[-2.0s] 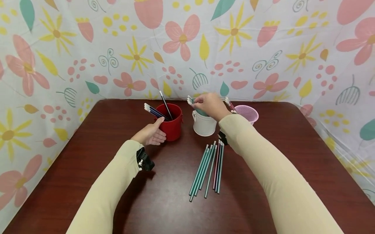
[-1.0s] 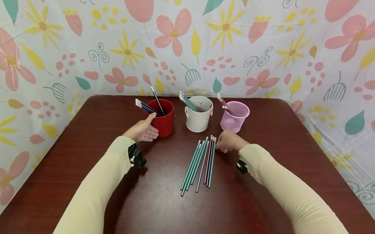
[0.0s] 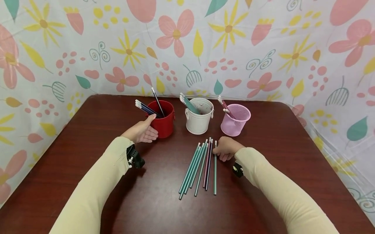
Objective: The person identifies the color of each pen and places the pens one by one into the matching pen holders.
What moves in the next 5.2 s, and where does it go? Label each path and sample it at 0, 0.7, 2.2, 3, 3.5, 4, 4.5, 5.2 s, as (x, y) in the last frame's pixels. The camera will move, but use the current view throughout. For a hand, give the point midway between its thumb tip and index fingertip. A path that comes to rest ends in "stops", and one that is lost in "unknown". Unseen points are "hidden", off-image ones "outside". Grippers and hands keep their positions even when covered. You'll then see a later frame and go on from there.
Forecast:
teal pencil: (216, 168) (229, 146) (210, 93) (204, 95) (195, 105) (189, 107) (190, 108) hidden
right hand: (224, 154) (229, 135) (217, 78) (211, 86) (202, 102) (197, 108) (197, 108) (217, 142)

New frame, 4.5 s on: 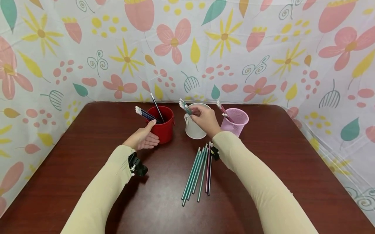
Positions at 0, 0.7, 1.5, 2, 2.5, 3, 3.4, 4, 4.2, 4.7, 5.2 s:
dark blue pencil: (210, 170) (210, 170) (211, 173) (212, 172) (214, 169) (215, 154) (212, 144) (201, 133) (200, 126) (195, 112) (189, 103)
right hand: (197, 112) (217, 145) (219, 160) (219, 161) (221, 156) (216, 140) (210, 130) (207, 122) (206, 116) (206, 106) (201, 96)

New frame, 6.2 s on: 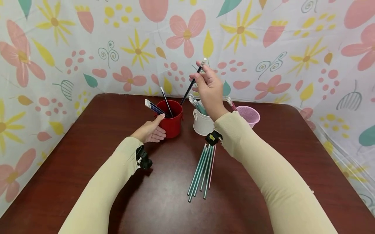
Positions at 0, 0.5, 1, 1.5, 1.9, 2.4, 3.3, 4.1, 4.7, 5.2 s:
dark blue pencil: (193, 82) (187, 82) (176, 98) (171, 106) (171, 106) (168, 103) stops
dark red pencil: (212, 165) (212, 165) (212, 165) (212, 165) (212, 165) (212, 165) (212, 165) (215, 167) (216, 156) (220, 150)
right hand: (201, 68) (192, 68) (180, 86) (174, 100) (176, 103) (183, 101) (221, 155) (223, 160) (221, 151) (220, 141)

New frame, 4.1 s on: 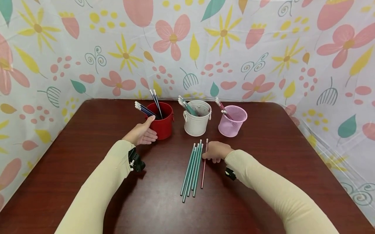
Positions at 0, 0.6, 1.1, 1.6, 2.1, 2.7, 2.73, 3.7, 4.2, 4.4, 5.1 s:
dark red pencil: (204, 164) (205, 153) (208, 147) (213, 143) (232, 119) (245, 100) (246, 99) (246, 94) (237, 108) (236, 109) (230, 112)
right hand: (213, 158) (211, 150) (210, 140) (216, 131) (238, 108) (253, 87) (253, 86) (255, 83) (242, 104) (241, 106) (237, 112)

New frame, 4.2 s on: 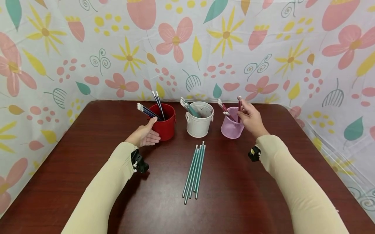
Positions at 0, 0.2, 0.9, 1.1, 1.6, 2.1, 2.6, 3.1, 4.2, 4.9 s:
dark red pencil: (240, 109) (238, 110) (232, 114) stops
teal pencil: (200, 172) (200, 172) (200, 172) (200, 172) (200, 172) (200, 172) (201, 172) (200, 174) (204, 145) (216, 136)
right hand: (244, 105) (243, 108) (239, 113) (240, 109) (226, 124) (210, 152) (212, 160) (212, 160) (212, 147) (216, 124)

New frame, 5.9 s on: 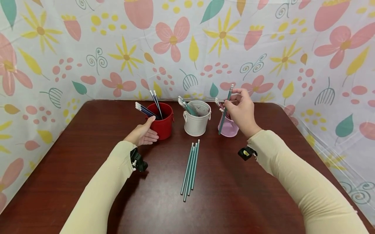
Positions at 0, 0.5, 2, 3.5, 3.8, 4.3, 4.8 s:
teal pencil: (226, 109) (224, 101) (201, 109) hidden hidden hidden hidden
right hand: (234, 97) (236, 92) (207, 108) (206, 149) (205, 157) (205, 159) (207, 157)

